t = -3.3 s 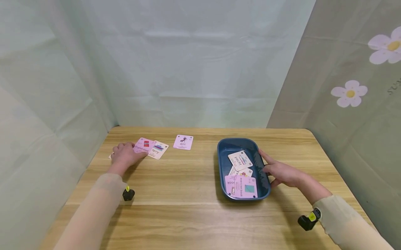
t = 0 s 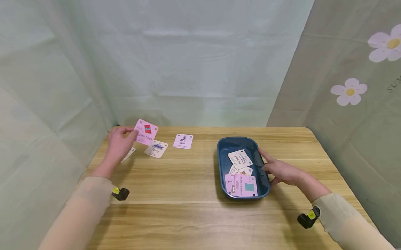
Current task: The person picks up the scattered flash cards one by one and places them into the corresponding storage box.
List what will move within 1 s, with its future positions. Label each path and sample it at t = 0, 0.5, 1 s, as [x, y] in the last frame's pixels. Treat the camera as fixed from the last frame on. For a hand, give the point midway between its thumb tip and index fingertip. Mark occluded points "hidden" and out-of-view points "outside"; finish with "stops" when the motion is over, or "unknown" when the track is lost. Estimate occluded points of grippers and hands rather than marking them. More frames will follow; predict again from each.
pink English book flash card: [145, 132] [153, 132] [164, 130]
left hand: [127, 131] [136, 131] [148, 131]

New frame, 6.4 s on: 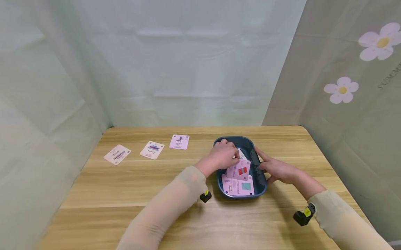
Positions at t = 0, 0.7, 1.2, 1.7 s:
left hand: [232, 161] [233, 154] [240, 145] [236, 142]

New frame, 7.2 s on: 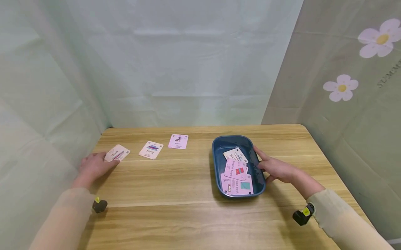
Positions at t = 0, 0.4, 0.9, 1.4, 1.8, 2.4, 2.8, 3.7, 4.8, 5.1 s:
cream ship flash card: [117, 153] [117, 154] [115, 153] [112, 154] [112, 154] [113, 151] [113, 145] [123, 135] [146, 133] [151, 133]
left hand: [103, 157] [103, 157] [101, 157] [98, 156] [94, 154] [94, 150] [93, 145] [105, 134] [128, 133] [134, 133]

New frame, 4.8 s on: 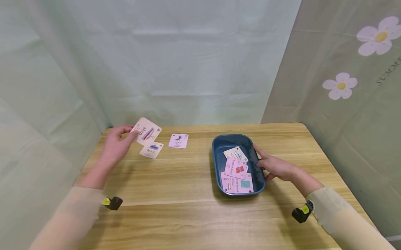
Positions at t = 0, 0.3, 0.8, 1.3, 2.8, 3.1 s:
cream ship flash card: [146, 132] [152, 132] [162, 133] [173, 133] [205, 140] [212, 142]
left hand: [128, 132] [134, 132] [145, 133] [157, 134] [190, 139] [196, 140]

